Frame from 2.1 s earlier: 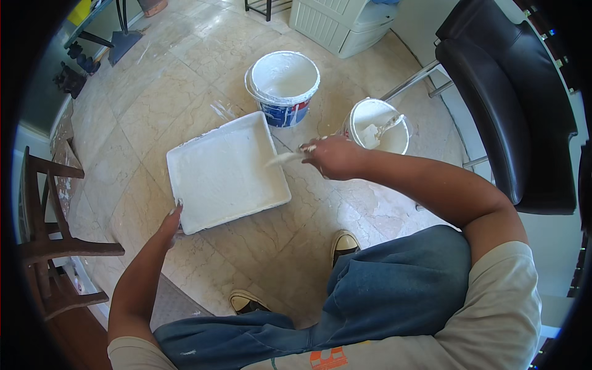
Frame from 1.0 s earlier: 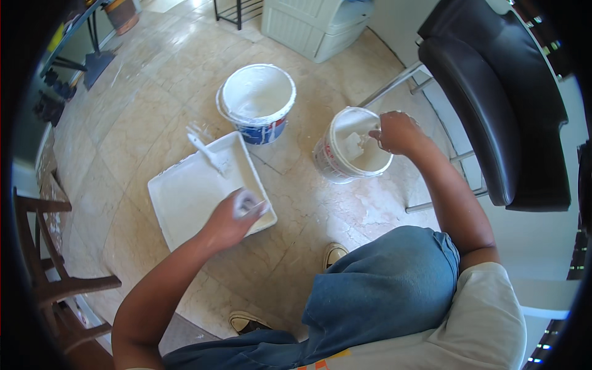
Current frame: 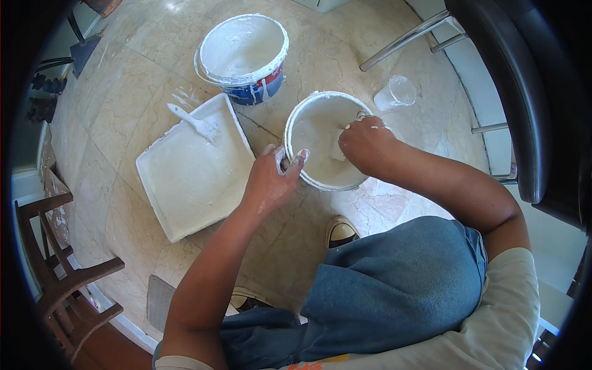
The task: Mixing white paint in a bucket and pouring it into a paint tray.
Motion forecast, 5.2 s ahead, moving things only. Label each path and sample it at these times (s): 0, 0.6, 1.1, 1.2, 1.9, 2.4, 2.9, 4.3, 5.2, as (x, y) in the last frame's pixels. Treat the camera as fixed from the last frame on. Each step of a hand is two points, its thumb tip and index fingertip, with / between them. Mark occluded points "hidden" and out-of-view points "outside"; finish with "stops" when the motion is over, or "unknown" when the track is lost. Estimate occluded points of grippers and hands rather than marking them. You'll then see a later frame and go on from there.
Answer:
white-handled paintbrush: (195, 123) (195, 123) (195, 123) (195, 123) (195, 123) (195, 123) (195, 123) (196, 122) (238, 170)
paint-caked wooden-handled brush: (343, 143) (326, 136) (333, 137) (331, 138) (333, 124) (333, 132) (331, 141) (334, 133) (298, 167)
white bucket with red print: (328, 141) (327, 143) (327, 146) (327, 141) (340, 149) (340, 148) (331, 150) (314, 126) (314, 126)
left hand: (303, 155)/(292, 162) (306, 155)/(298, 154) (305, 155)/(295, 155) (305, 154)/(295, 153) (299, 145)/(290, 137) (297, 150)/(286, 131) (291, 145)/(282, 139) (188, 109)/(173, 104) (247, 183)/(224, 165)
right hand: (360, 150)/(358, 147) (343, 145)/(342, 144) (353, 137)/(348, 133) (351, 139)/(346, 134) (348, 140)/(348, 139) (349, 145)/(346, 141) (345, 146)/(342, 143) (352, 139)/(346, 130) (230, 148)/(234, 164)

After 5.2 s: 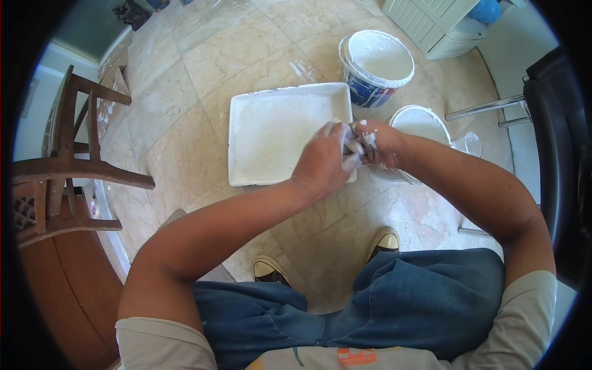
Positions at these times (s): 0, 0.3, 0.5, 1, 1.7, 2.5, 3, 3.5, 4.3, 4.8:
white-handled paintbrush: (352, 143) (347, 146) (344, 174) (344, 181) (340, 182) (338, 181) (346, 167) (358, 175) (358, 171) (355, 171)
left hand: (353, 157)/(341, 134) (319, 187)/(307, 155) (309, 186)/(295, 148) (318, 183)/(314, 148) (314, 179)/(315, 147) (316, 180)/(315, 148) (318, 180)/(316, 150) stops
right hand: (344, 126)/(339, 140) (358, 152)/(363, 149) (370, 179)/(368, 178) (376, 191)/(375, 192) (372, 190)/(371, 192) (362, 174)/(363, 171) (366, 161)/(377, 160) (376, 176)/(386, 173) (390, 177)/(389, 178) (385, 178)/(385, 179)

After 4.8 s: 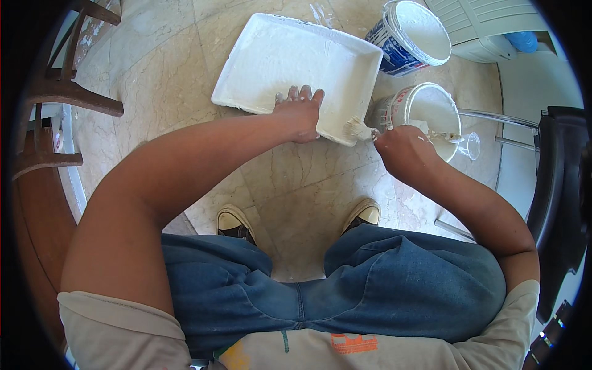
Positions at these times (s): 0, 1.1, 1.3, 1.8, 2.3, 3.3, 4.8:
white-handled paintbrush: (365, 131) (372, 108) (378, 106) (367, 120) (364, 118) (369, 117) (386, 87)
right hand: (392, 149)/(390, 150) (397, 118)/(406, 123) (395, 118)/(406, 125) (391, 127)/(384, 122) (385, 122)/(382, 117) (392, 117)/(386, 113) (408, 91)/(408, 93)

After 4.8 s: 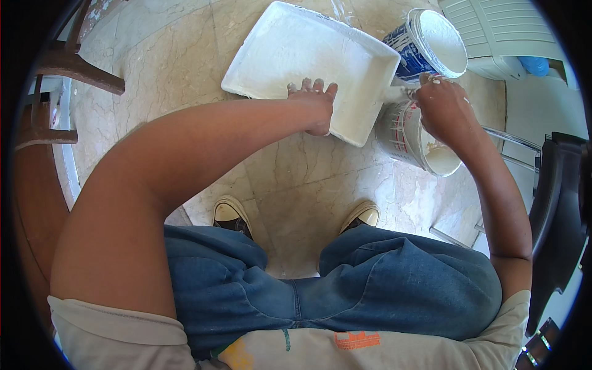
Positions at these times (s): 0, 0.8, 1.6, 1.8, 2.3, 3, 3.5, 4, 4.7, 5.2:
white-handled paintbrush: (402, 93) (377, 120) (370, 145) (370, 148) (386, 155) (379, 140) (372, 151) (379, 173) (381, 126) (379, 136)
right hand: (424, 101)/(423, 102) (400, 138)/(391, 113) (396, 179)/(382, 158) (396, 183)/(384, 159) (411, 175)/(404, 158) (397, 164)/(398, 148) (391, 186)/(392, 167) (391, 197)/(393, 184) (410, 159)/(403, 135) (408, 171)/(397, 150)

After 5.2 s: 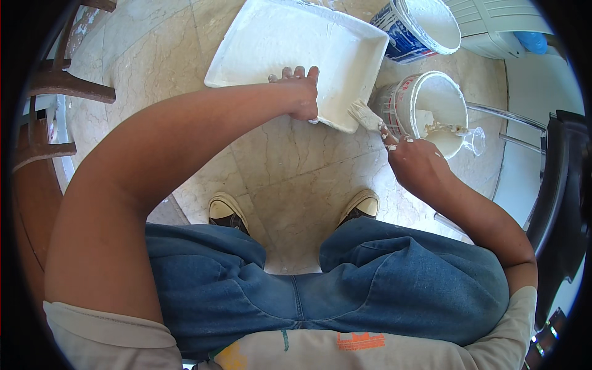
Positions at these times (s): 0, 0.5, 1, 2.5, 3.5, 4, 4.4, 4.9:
white-handled paintbrush: (371, 119) (386, 138) (371, 88) (370, 104) (367, 102) (376, 108) (384, 80) (378, 93)
right hand: (404, 155)/(391, 134) (405, 158)/(400, 148) (405, 116)/(392, 94) (396, 122)/(385, 114) (398, 102)/(388, 101) (412, 114)/(395, 107) (416, 89)/(416, 82) (406, 105)/(394, 94)

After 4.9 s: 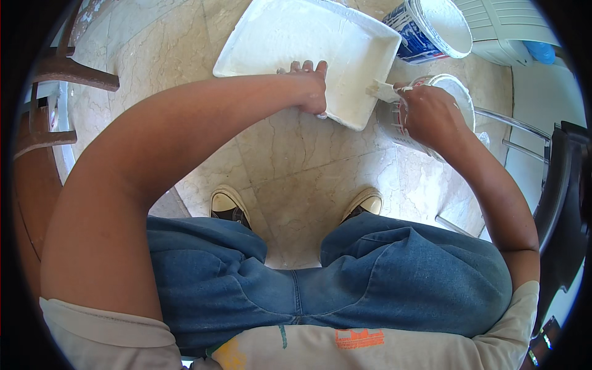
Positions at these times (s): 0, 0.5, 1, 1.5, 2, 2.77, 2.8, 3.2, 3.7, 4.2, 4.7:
white paint tray: (309, 51) (306, 50) (306, 51) (306, 51) (308, 52) (323, 50) stops
white-handled paintbrush: (388, 92) (396, 95) (390, 82) (402, 85) (390, 74) (485, 109) (472, 113) (421, 100) (415, 108) (410, 117) (413, 109)
white bucket with red print: (431, 113) (431, 113) (431, 113) (431, 113) (431, 113) (431, 113) (431, 113) (483, 128) (482, 129) (478, 127) (478, 127)
right hand: (416, 105)/(404, 94) (424, 98)/(412, 87) (425, 96)/(401, 78) (443, 95)/(412, 76) (429, 83)/(406, 74) (501, 127)/(503, 109) (490, 132)/(491, 114) (423, 117)/(419, 112) (424, 116)/(423, 113) (418, 124)/(418, 123) (422, 119)/(420, 119)

